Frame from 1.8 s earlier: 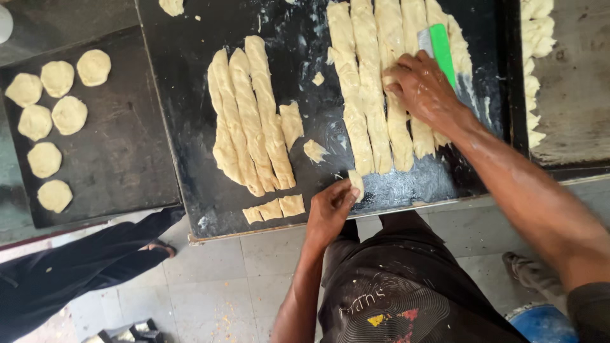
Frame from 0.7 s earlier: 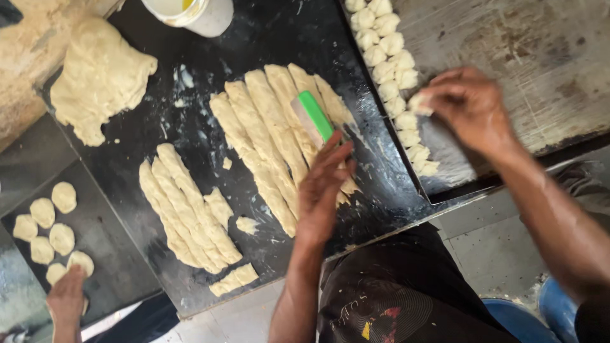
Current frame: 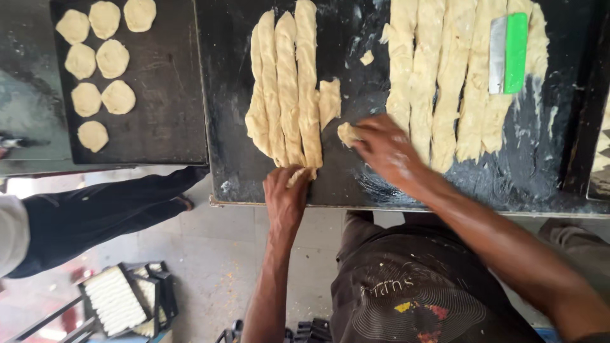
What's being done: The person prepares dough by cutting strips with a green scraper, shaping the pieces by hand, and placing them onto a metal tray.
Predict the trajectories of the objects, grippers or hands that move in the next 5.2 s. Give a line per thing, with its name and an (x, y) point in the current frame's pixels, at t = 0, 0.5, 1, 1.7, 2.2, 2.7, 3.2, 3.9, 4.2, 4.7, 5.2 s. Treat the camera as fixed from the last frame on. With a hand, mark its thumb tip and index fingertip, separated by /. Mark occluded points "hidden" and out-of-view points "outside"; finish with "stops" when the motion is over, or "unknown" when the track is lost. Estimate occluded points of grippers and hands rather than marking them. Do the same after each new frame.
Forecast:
small dough piece: (297, 176) (345, 178) (347, 193) (387, 173) (537, 178) (599, 101) hidden hidden hidden hidden hidden
ragged dough scrap: (348, 134) (367, 196) hidden hidden hidden hidden hidden hidden hidden hidden hidden
small dough piece: (277, 192) (277, 192) (277, 192) (277, 192) (277, 192) (277, 192) (273, 183) (363, 125) (373, 161) (352, 181) (411, 183)
small dough piece: (294, 188) (294, 188) (294, 188) (294, 188) (294, 188) (294, 188) (294, 188) (350, 182) (382, 179) hidden hidden
left hand: (304, 182)/(304, 170) (343, 181)/(340, 170) (347, 194)/(362, 180) (386, 181)/(382, 172) (518, 185)/(533, 168) (356, 157)/(365, 138) (275, 196)/(275, 177) (362, 127)/(361, 111) (368, 167)/(379, 154) (346, 185)/(363, 170) (410, 187)/(415, 165)
right hand: (357, 144)/(357, 137) (369, 197)/(364, 175) (354, 219)/(350, 200) (415, 202)/(402, 170) (535, 192)/(543, 177) outside (329, 198)/(321, 185) (353, 167)/(349, 156) (383, 185)/(387, 165) (360, 199)/(352, 190) (420, 196)/(420, 177)

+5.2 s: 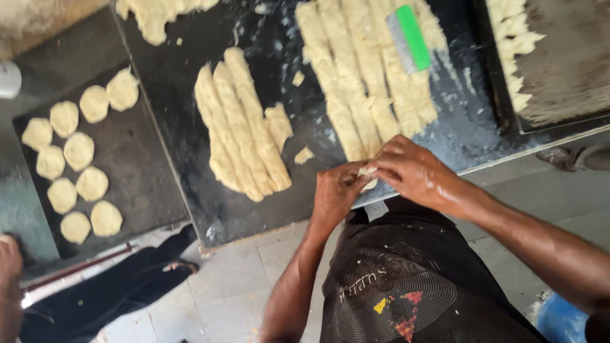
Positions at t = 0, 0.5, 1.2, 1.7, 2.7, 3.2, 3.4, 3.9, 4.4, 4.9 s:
green dough scraper: (408, 39) (408, 39) (394, 54) (410, 32) stops
long dough strip: (256, 119) (256, 119) (256, 119) (250, 123) (366, 173) (359, 169) (387, 163) (378, 176) (369, 186) (356, 196)
small dough piece: (368, 171) (503, 102) hidden hidden hidden hidden hidden hidden hidden hidden
left hand: (369, 176)/(368, 156) (471, 124)/(473, 91) (286, 235)/(282, 224) (277, 286)/(274, 273) (333, 206)/(305, 163) (409, 169)/(406, 134) (354, 188)/(324, 161) (363, 200)/(359, 170) (344, 215)/(338, 187) (310, 217)/(304, 193)
right hand: (378, 179)/(372, 163) (517, 99)/(521, 87) (392, 75)/(404, 52) (216, 80)/(228, 64) (455, 172)/(436, 154) (439, 152)/(430, 133) (422, 192)/(442, 129) (397, 202)/(419, 152) (384, 211)/(404, 163) (328, 241)/(339, 187)

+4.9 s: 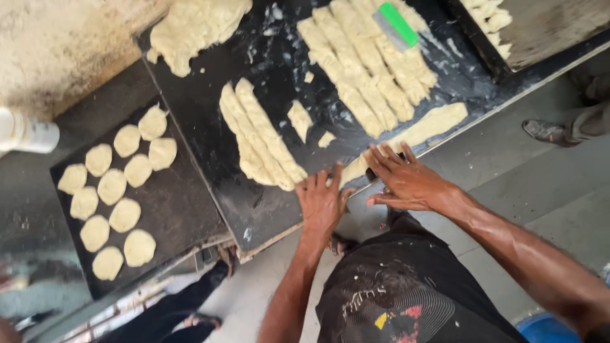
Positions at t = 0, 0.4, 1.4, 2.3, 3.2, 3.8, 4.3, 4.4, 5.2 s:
green dough scraper: (396, 27) (396, 27) outside (288, 160) (368, 99) (424, 66) (452, 42) (476, 37) outside
long dough strip: (386, 152) (365, 150) (366, 140) (375, 133) (409, 104) hidden hidden hidden hidden
small dough piece: hidden hidden hidden hidden (279, 197) (320, 165) (348, 127) (347, 136) (367, 106)
left hand: (347, 186)/(337, 162) (308, 207)/(296, 184) (290, 214)/(273, 192) (291, 203)/(278, 189) (306, 205)/(298, 196) (333, 182)/(330, 172) (351, 155)/(339, 152) (344, 157)/(334, 149) (363, 136)/(356, 128)
right hand: (372, 201)/(369, 146) (329, 227)/(322, 175) (369, 5)/outside (286, 174)/(278, 156) (359, 113)/(361, 91) (413, 81)/(418, 55) (446, 55)/(454, 24) (466, 43)/(479, 13) (439, 24)/(430, 7)

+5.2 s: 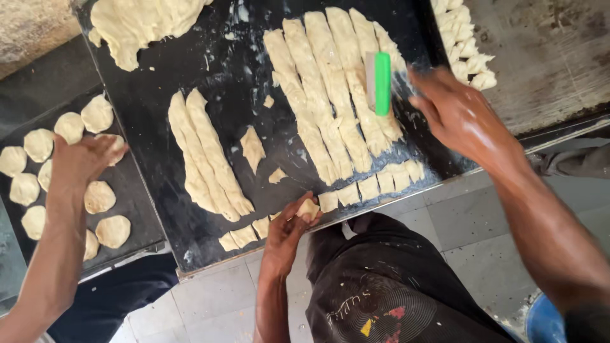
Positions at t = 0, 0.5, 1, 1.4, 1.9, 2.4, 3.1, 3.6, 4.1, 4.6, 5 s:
small dough piece: (307, 209) (295, 200) (303, 198) (300, 201) (394, 166) (503, 101) (516, 102) stops
small dough piece: hidden hidden hidden hidden hidden hidden (340, 151) (305, 193) (319, 194) (360, 176) (453, 171)
left hand: (308, 213)/(309, 194) (301, 204)/(298, 190) (314, 210)/(307, 171) (308, 200)/(317, 184) (381, 174)/(390, 159) (381, 143)/(387, 127) (338, 157)/(339, 145) (316, 195)/(319, 175) (324, 203)/(316, 182) (353, 181)/(354, 166) (426, 181)/(443, 164)
right hand: (423, 114)/(421, 90) (363, 131)/(362, 113) (317, 194)/(319, 179) (324, 202)/(322, 190) (404, 188)/(393, 171) (505, 101)/(503, 99) (395, 170)/(391, 160) (320, 197)/(308, 187) (336, 197)/(328, 184) (365, 191)/(360, 164) (451, 182)/(455, 163)

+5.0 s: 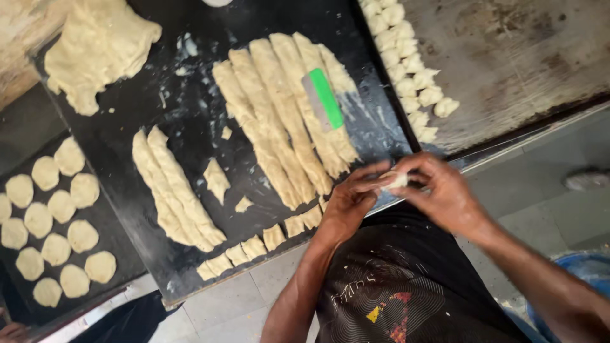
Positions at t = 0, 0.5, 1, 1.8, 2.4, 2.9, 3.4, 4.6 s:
small dough piece: (396, 181) (451, 118) (430, 117) hidden hidden hidden hidden hidden
small dough piece: hidden (341, 193) (330, 199) (287, 223) (251, 247) (297, 203) (381, 118) hidden
left hand: (377, 192)/(388, 174) (315, 174)/(316, 161) (329, 217)/(337, 201) (293, 238)/(276, 200) (259, 256)/(250, 239) (297, 210)/(295, 199) (367, 147)/(376, 123) (299, 217)/(298, 202)
right hand: (399, 190)/(398, 173) (461, 110)/(460, 107) (381, 181)/(375, 163) (292, 223)/(290, 209) (269, 242)/(260, 226) (306, 212)/(296, 193) (389, 123)/(380, 115) (276, 166)/(266, 166)

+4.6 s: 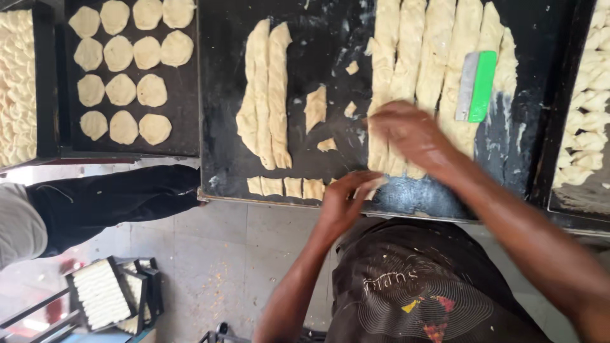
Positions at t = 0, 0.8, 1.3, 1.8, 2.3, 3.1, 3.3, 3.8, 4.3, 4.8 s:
small dough piece: (370, 188) (295, 177) (349, 180) (415, 180) (534, 139) hidden hidden hidden hidden hidden
small dough piece: hidden hidden hidden hidden hidden (357, 179) (342, 190) (340, 117) (356, 173) (342, 188)
left hand: (366, 189)/(373, 175) (292, 181)/(291, 165) (351, 186)/(356, 157) (414, 191)/(422, 167) (514, 144)/(525, 124) (334, 183)/(337, 168) (336, 201)/(347, 190) (341, 126)/(340, 107) (354, 174)/(362, 153) (342, 190)/(354, 174)
right hand: (380, 130)/(370, 124) (350, 86)/(347, 85) (354, 183)/(355, 171) (430, 187)/(426, 171) (536, 148)/(546, 125) (592, 58)/(595, 47) (410, 193)/(409, 179) (343, 156)/(339, 148) (368, 180)/(373, 157) (357, 194)/(355, 182)

